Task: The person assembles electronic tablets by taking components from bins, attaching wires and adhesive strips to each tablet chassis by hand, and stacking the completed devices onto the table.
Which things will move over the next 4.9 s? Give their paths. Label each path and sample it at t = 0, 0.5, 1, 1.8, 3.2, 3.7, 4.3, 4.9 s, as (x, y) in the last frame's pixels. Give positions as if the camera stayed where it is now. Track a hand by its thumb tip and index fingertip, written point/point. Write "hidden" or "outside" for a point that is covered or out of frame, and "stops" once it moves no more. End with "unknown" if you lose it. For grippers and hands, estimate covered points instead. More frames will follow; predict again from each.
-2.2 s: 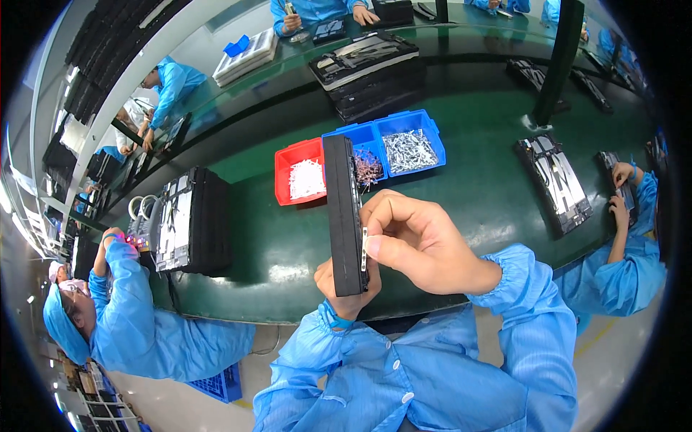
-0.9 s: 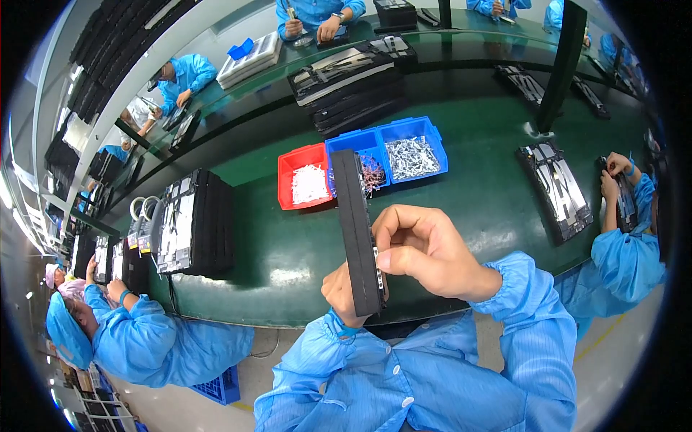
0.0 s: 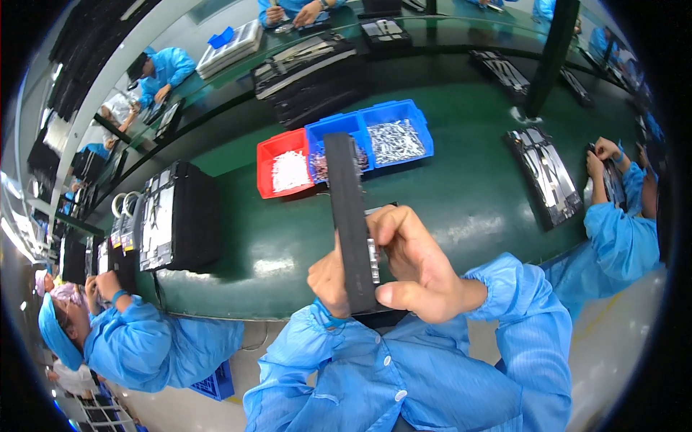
black and silver tablet chassis: (353, 227) (426, 222) (475, 169) (464, 161) stops
black and silver tablet chassis: (502, 73) (502, 73) (502, 73) (477, 75) (419, 249) (407, 252) (398, 265) (398, 269)
left hand: (367, 257)/(353, 231) (412, 226)/(418, 220) (472, 232)/(448, 194) (388, 235)/(385, 221) (347, 244)/(349, 245) (364, 224)/(360, 219) (355, 225)/(355, 223) (356, 251)/(352, 248)
right hand: (387, 288)/(389, 236) (488, 262)/(486, 237) (514, 184)/(516, 180) (501, 87)/(503, 95) (473, 297)/(478, 289) (446, 322)/(465, 265) (421, 286)/(430, 240) (374, 256)/(372, 249)

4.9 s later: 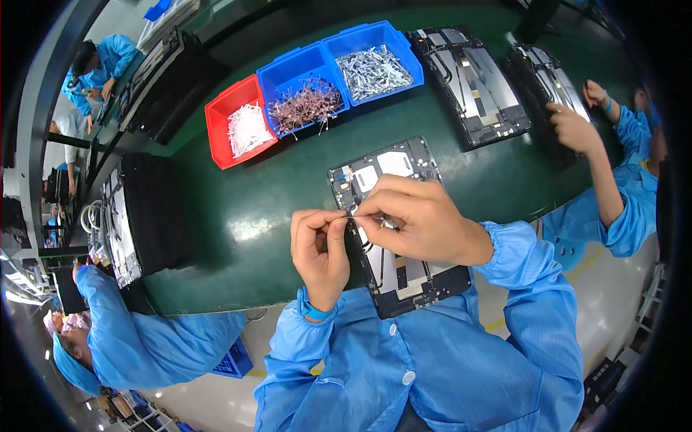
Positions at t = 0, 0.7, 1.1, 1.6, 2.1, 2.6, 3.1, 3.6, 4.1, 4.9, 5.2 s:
small silver adhesive strip: hidden hidden hidden hidden hidden hidden hidden hidden hidden (368, 162) (369, 188)
left hand: (343, 216)/(337, 213) (336, 214)/(333, 215) (338, 213)/(335, 215) (337, 215)/(332, 217) (338, 215)/(331, 215) (332, 214)/(330, 216) (334, 215)/(331, 217) (343, 209)/(334, 209) (353, 200)/(341, 197) (348, 171)/(366, 176) (354, 182)/(364, 188)
right hand: (367, 222)/(364, 214) (361, 215)/(367, 208) (359, 216)/(368, 206) (358, 218)/(364, 206) (357, 220)/(363, 207) (360, 219)/(362, 207) (362, 220)/(364, 209) (370, 207)/(374, 202) (382, 77)/(381, 75) (376, 145)/(375, 142) (384, 185)/(380, 176)

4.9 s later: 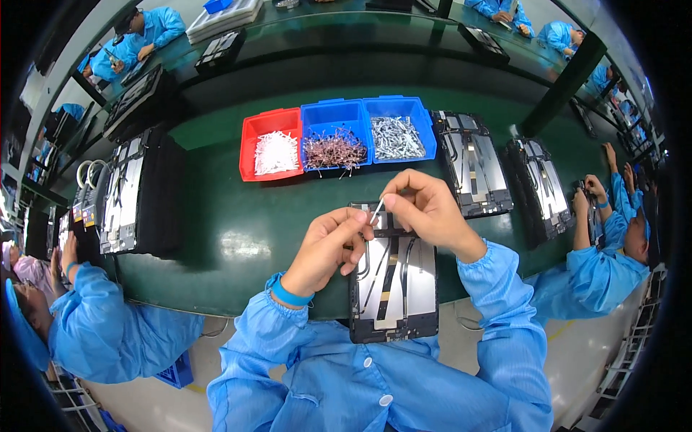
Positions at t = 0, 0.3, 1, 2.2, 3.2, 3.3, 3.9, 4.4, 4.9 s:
black and silver tablet chassis: (393, 272) (393, 272) (393, 272) (316, 208) (320, 214) (321, 215) (330, 215) (343, 222) (344, 213)
small silver adhesive strip: (377, 211) (374, 232) (401, 198) (392, 271) (367, 267) (368, 268) (374, 267) (385, 273) hidden
left hand: (361, 214)/(371, 222) (362, 224)/(367, 231) (282, 159)/(285, 158) (342, 248)/(337, 253) (349, 250)/(340, 246) (349, 251)/(340, 248) (347, 252)/(341, 244) (357, 258)/(335, 220) (350, 255)/(335, 224)
right hand: (389, 198)/(387, 196) (388, 231)/(385, 224) (402, 206)/(402, 202) (404, 264)/(403, 262) (372, 263)/(379, 264) (374, 263)/(381, 264) (376, 251)/(375, 248) (384, 270)/(392, 245) (458, 233)/(459, 187)

